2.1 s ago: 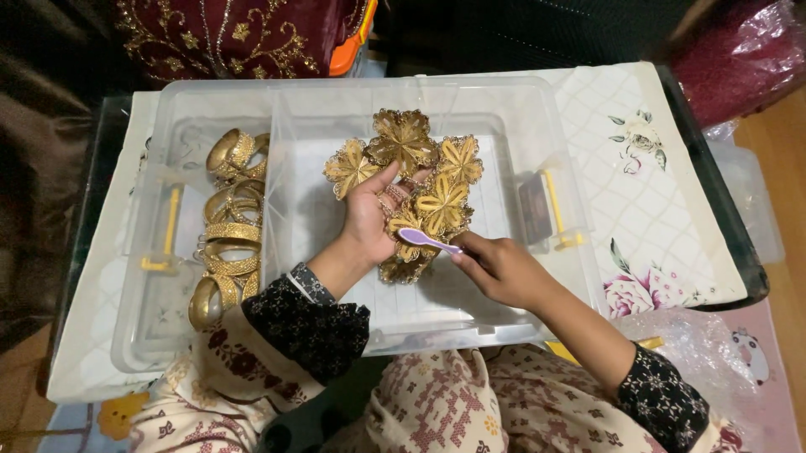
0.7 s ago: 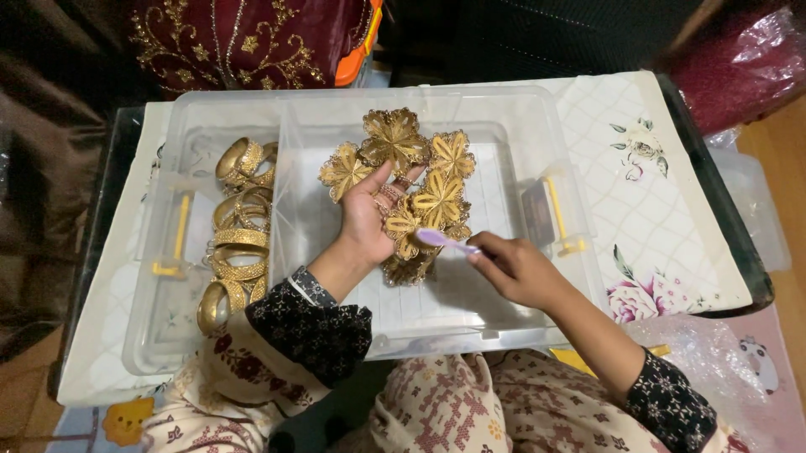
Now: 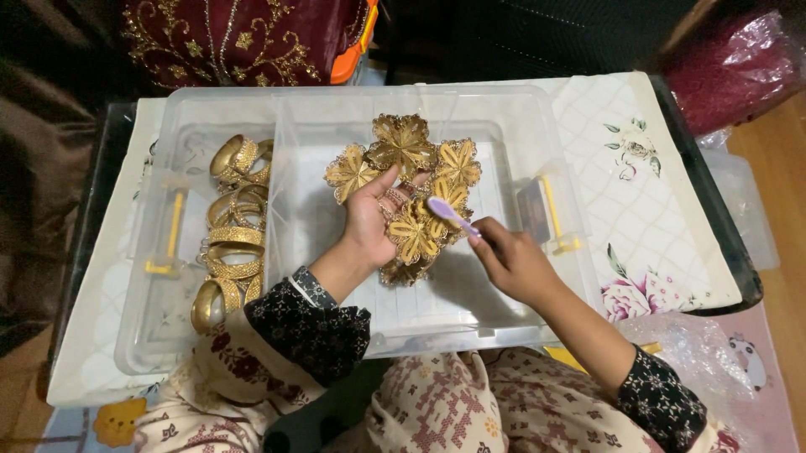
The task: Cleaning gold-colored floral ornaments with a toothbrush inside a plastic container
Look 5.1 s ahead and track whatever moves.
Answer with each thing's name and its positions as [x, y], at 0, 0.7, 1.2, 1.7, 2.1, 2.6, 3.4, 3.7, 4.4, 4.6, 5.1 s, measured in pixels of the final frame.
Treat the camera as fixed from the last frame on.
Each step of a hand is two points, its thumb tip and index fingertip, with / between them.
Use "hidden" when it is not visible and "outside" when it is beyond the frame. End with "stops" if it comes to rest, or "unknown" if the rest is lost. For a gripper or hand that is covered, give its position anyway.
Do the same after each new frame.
purple and white toothbrush: [469, 228] [474, 230] [469, 235] [480, 213] [473, 225] [460, 244] [505, 193] [457, 232] [445, 254] [502, 201] [506, 188]
left hand: [387, 170]/[401, 174] [385, 171]/[400, 172] [383, 167]/[398, 168] [388, 169]/[403, 169] [385, 172]/[399, 173] [385, 170]/[399, 171] [411, 176]/[425, 188] [390, 169]/[407, 171] [382, 165]/[393, 174] [382, 163]/[392, 171] [401, 171]/[407, 185]
right hand: [473, 240]/[469, 236] [480, 237]/[476, 235] [474, 243]/[471, 244] [486, 227]/[481, 225] [480, 238]/[474, 232] [467, 252]/[462, 249] [506, 205]/[512, 193] [474, 246]/[470, 227] [467, 260]/[459, 249] [511, 218]/[507, 203] [512, 207]/[512, 193]

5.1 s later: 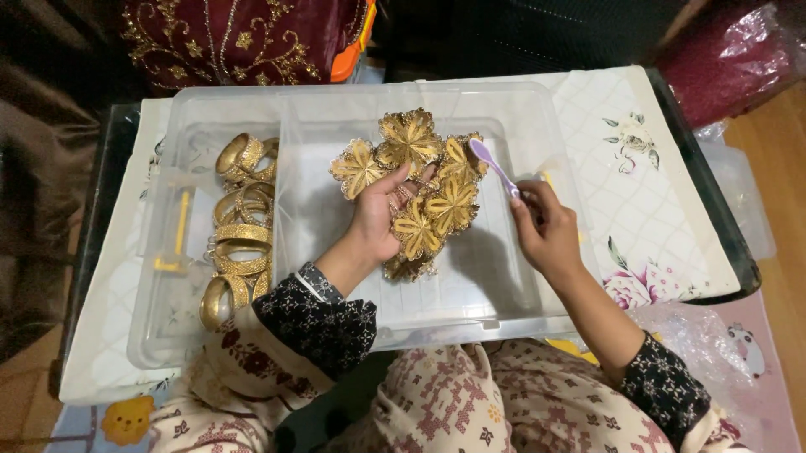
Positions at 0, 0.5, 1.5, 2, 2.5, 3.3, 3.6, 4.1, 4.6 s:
gold floral chain ornament: [413, 187] [419, 190] [426, 197] [431, 203] [443, 206] [447, 217] [448, 221] [438, 212] [398, 180]
purple and white toothbrush: [506, 182] [516, 174] [548, 164] [502, 183] [508, 177] [512, 179] [505, 177] [524, 164] [483, 208]
left hand: [401, 166]/[408, 180] [408, 169]/[418, 177] [402, 171]/[423, 173] [410, 169]/[433, 168] [427, 178]/[450, 187] [476, 244]/[477, 241] [471, 238]/[472, 234] [466, 233]/[460, 230] [425, 176]/[415, 175]
right hand: [512, 202]/[513, 187] [511, 205]/[515, 182] [524, 183]/[524, 211] [482, 217]/[483, 191] [477, 212]/[480, 189] [487, 203]/[486, 197] [489, 206]/[485, 201] [500, 194]/[509, 193] [492, 219]/[494, 212]

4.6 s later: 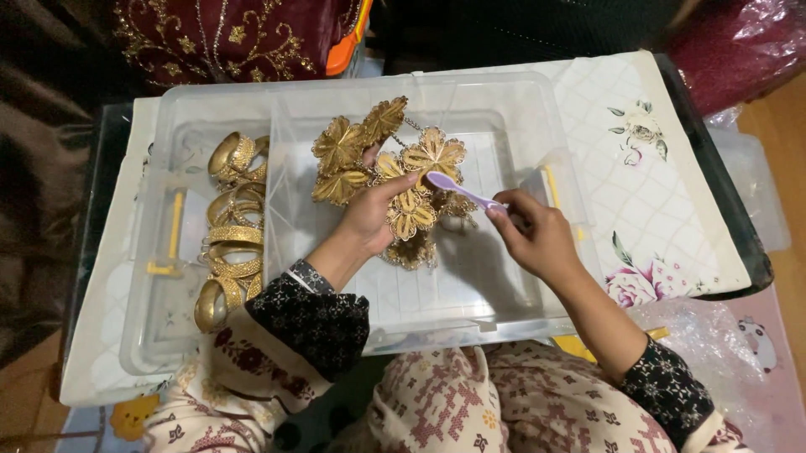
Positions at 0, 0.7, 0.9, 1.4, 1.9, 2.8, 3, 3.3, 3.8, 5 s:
purple and white toothbrush: [481, 201] [488, 193] [468, 199] [483, 197] [484, 199] [475, 197] [478, 201] [480, 204] [496, 190] [482, 209]
left hand: [420, 171]/[411, 170] [428, 167]/[421, 161] [433, 177]/[427, 167] [429, 162]/[411, 162] [407, 183]/[406, 180] [435, 189]/[421, 187] [433, 192]/[422, 189] [430, 190]/[422, 187] [430, 189]/[417, 185] [423, 177]/[411, 177]
right hand: [491, 213]/[492, 205] [495, 202]/[500, 197] [479, 214]/[484, 202] [490, 210]/[489, 201] [492, 212]/[492, 204] [484, 211]/[494, 219] [487, 213]/[498, 223] [488, 216]/[500, 225] [502, 206]/[513, 223] [490, 218]/[505, 242]

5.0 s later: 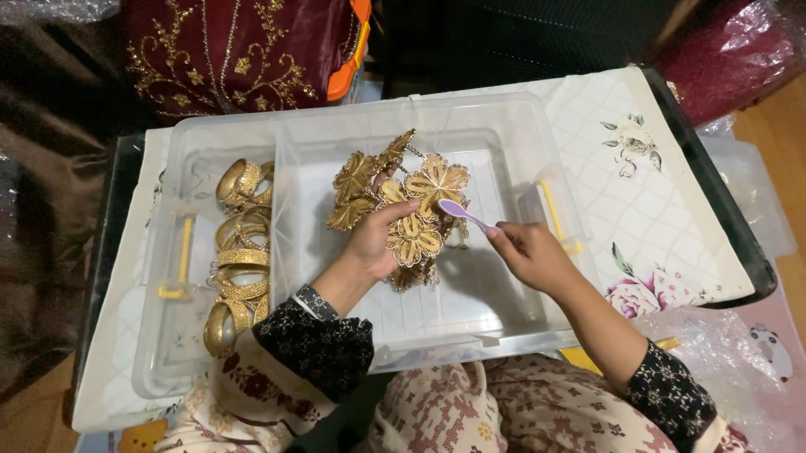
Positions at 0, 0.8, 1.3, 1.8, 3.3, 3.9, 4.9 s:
gold floral chain ornament: [401, 203] [406, 208] [407, 207] [406, 207] [414, 205] [418, 205] [407, 200]
purple and white toothbrush: [482, 225] [474, 223] [484, 214] [490, 206] [523, 186] stops
left hand: [423, 196]/[412, 196] [432, 212]/[423, 207] [437, 209]/[429, 208] [446, 207]/[435, 205] [425, 207]/[417, 201] [402, 204]/[410, 172] [382, 189]/[402, 149]
right hand: [490, 233]/[506, 256] [482, 233]/[499, 253] [489, 226]/[503, 243] [498, 217]/[511, 241] [505, 215]/[505, 209] [506, 210]/[504, 206] [498, 220]/[501, 205]

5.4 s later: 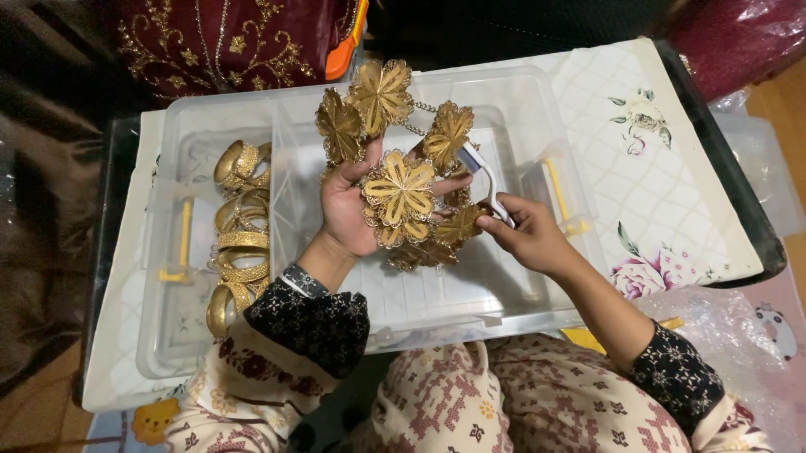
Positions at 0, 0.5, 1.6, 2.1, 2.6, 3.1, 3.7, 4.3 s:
gold floral chain ornament: [403, 174] [407, 177] [379, 162] stops
purple and white toothbrush: [491, 193] [501, 180] [492, 180] [480, 200] [476, 206] [468, 220] [480, 200] [482, 196]
left hand: [369, 163]/[399, 124] [364, 158]/[402, 126] [328, 132]/[346, 140] [322, 124]/[337, 130] [324, 129]/[347, 132] [329, 131]/[372, 115] [330, 130]/[348, 139] [333, 131]/[370, 121]
right hand: [482, 222]/[480, 220] [490, 210]/[487, 213] [493, 200]/[483, 201] [487, 203]/[487, 224] [486, 209]/[489, 231] [478, 222]/[480, 236] [490, 203]/[488, 218] [490, 198]/[489, 221]

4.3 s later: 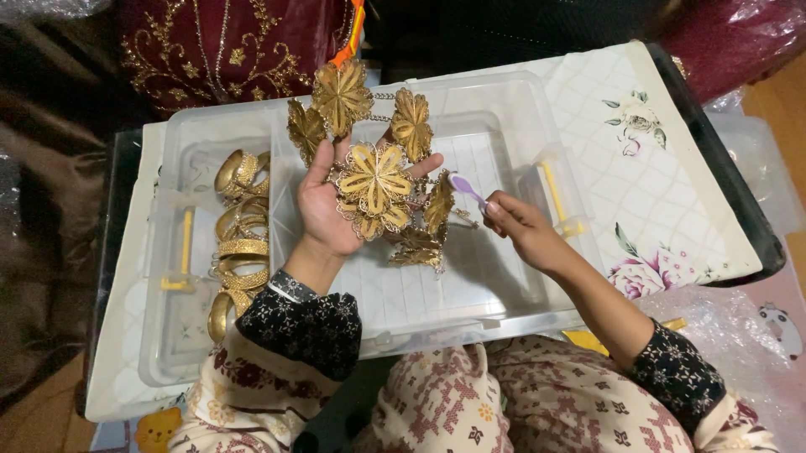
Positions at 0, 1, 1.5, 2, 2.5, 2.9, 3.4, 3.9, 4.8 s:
purple and white toothbrush: [481, 201] [472, 223] [473, 216] [474, 218] [471, 223] [469, 229] [479, 217] [464, 231] [479, 210]
left hand: [332, 142]/[367, 131] [333, 150]/[376, 136] [330, 143]/[382, 130] [322, 141]/[357, 133] [333, 144]/[367, 132] [329, 144]/[349, 161] [331, 146]/[358, 150] [334, 143]/[369, 136] [334, 148]/[373, 134]
right hand: [489, 203]/[489, 225] [480, 218]/[485, 234] [485, 217]/[484, 233] [483, 215]/[486, 232] [478, 222]/[482, 238] [474, 225]/[476, 236] [480, 220]/[475, 235] [471, 234]/[465, 245] [485, 214]/[482, 228]

